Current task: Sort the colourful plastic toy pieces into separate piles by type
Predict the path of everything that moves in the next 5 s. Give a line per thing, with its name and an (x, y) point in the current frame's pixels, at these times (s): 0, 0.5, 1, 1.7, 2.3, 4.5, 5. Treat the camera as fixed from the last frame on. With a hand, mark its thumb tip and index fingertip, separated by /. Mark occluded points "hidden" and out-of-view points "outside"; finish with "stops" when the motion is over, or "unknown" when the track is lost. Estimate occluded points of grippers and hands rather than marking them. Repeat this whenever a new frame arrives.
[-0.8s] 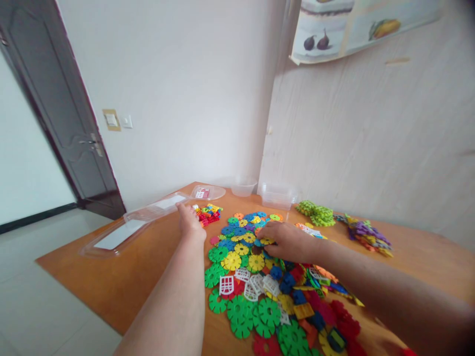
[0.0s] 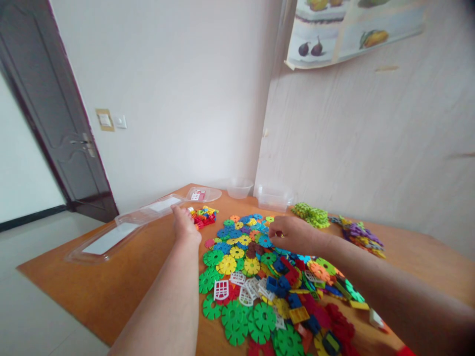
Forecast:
heap of mixed colourful toy pieces: (267, 282) (265, 279) (264, 278) (224, 279) stops
right hand: (275, 238)/(274, 241) (267, 249)/(270, 247) (268, 230)/(268, 230) (225, 217)/(230, 217) (205, 203)/(207, 206) unknown

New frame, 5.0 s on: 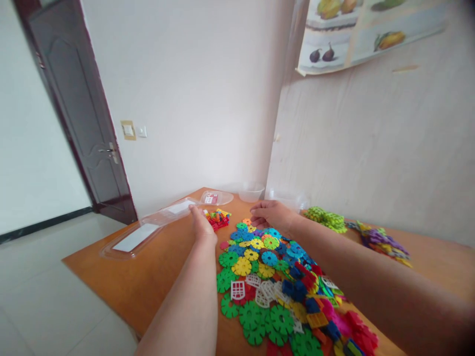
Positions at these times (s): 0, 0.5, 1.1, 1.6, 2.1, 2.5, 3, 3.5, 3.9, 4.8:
red building block: hidden outside outside outside outside outside outside outside (418, 355) (389, 327)
heap of mixed colourful toy pieces: (278, 289) (278, 289) (283, 286) (286, 284) (279, 277) (277, 277) (283, 278) (278, 273) (279, 274) (281, 267)
left hand: (192, 205)/(206, 204) (224, 194)/(233, 196) (286, 227)/(283, 240) (292, 242)/(284, 236) (305, 265)/(292, 238) (302, 258)/(293, 242) (291, 244)/(289, 245) (282, 232)/(279, 228) (282, 223)/(279, 221) outside/(304, 284)
right hand: (249, 214)/(252, 213) (312, 260)/(304, 248) (304, 273)/(290, 251) (317, 240)/(311, 228) (326, 277)/(312, 247) (309, 248)/(302, 245) (366, 254)/(355, 253) (403, 340)/(371, 282) (381, 313)/(362, 279) (402, 291)/(400, 294)

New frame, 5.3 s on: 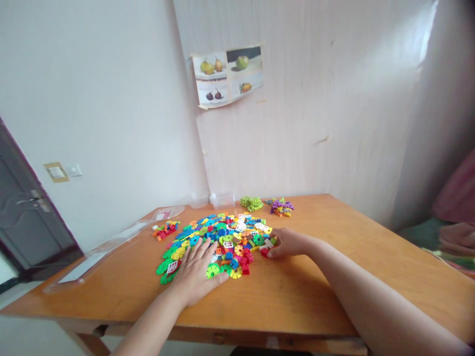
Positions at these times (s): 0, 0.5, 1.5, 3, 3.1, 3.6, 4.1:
red building block: (265, 252) (254, 256) stops
large lime-green snowflake disc: (213, 271) (216, 270) (223, 267) stops
left hand: (223, 275)/(217, 244) (227, 254)/(220, 234) (214, 229)/(212, 221) (226, 234)/(229, 230) (228, 238)/(231, 233) (227, 229)/(229, 233) (249, 235)/(252, 238)
right hand: (270, 259)/(270, 243) (260, 250)/(263, 243) (271, 245)/(268, 244) (262, 238)/(261, 242) (262, 238)/(262, 242) (263, 233)/(264, 238) (251, 237)/(252, 242)

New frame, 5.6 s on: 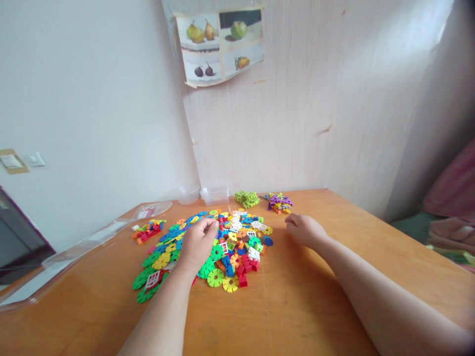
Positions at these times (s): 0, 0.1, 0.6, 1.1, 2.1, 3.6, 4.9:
large yellow snowflake disc: (266, 230) (266, 230) hidden hidden (268, 229) (302, 232) (303, 234)
left hand: (218, 224)/(219, 226) (219, 224)/(219, 227) (221, 225)/(222, 231) (221, 225)/(222, 231) (218, 223)/(220, 228) (215, 223)/(216, 228) (240, 249)/(244, 244)
right hand: (290, 225)/(287, 226) (278, 225)/(274, 223) (257, 232)/(252, 221) (259, 229)/(255, 220) (267, 232)/(269, 225) (301, 227)/(304, 230) (259, 246)/(255, 239)

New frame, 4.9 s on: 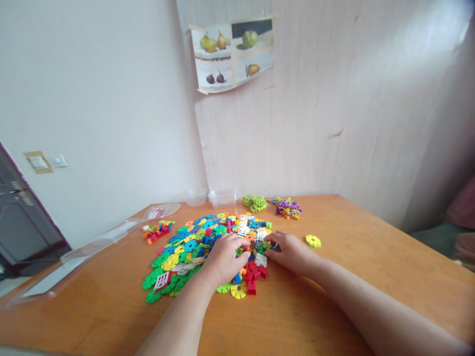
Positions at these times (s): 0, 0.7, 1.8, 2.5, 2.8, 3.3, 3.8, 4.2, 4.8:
green snowflake disc: (263, 247) (263, 247) (263, 247) (263, 247) (263, 247) (263, 248) (270, 230) (302, 224) (309, 240)
small lime-green block: hidden (236, 231) hidden (153, 231) stops
left hand: (247, 253)/(252, 249) (240, 235)/(237, 232) (153, 227)/(151, 230) (179, 203)/(178, 202) (231, 209)/(231, 208) (249, 238)/(254, 239) (246, 235)/(250, 235) (239, 228)/(242, 228) (224, 220)/(226, 221)
right hand: (267, 252)/(263, 245) (257, 249)/(253, 236) (262, 244)/(258, 238) (264, 240)/(259, 237) (269, 235)/(263, 230) (269, 251)/(267, 247) (275, 230)/(276, 233) (302, 220)/(303, 223) (308, 234)/(309, 236)

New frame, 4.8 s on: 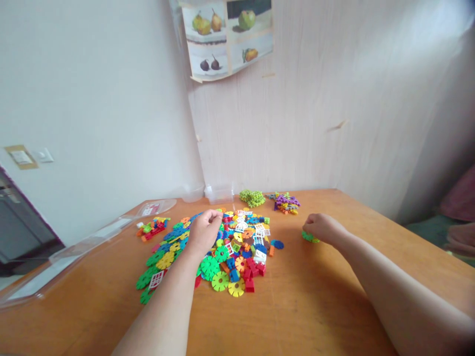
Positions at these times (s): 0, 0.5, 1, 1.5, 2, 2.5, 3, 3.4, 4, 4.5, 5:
small yellow snowflake disc: hidden hidden hidden hidden hidden (260, 229) (310, 226) (311, 234) stops
small orange snowflake disc: hidden hidden hidden hidden hidden hidden hidden hidden hidden (243, 218) (261, 227)
left hand: (221, 217)/(223, 217) (234, 234)/(237, 233) (231, 235)/(232, 238) (223, 226)/(224, 220) (230, 229)/(233, 231) (257, 234)/(258, 235) (247, 237)/(248, 234) (246, 239)/(247, 237) (241, 228)/(242, 234) (244, 227)/(246, 228) (257, 236)/(259, 228)
right hand: (307, 229)/(308, 231) (303, 225)/(304, 228) (286, 228)/(288, 233) (286, 228)/(287, 233) (284, 229)/(286, 234) (267, 233)/(263, 230) (305, 219)/(309, 224) (306, 228)/(309, 231) (300, 232)/(307, 228) (299, 216)/(307, 224) (268, 234)/(267, 237)

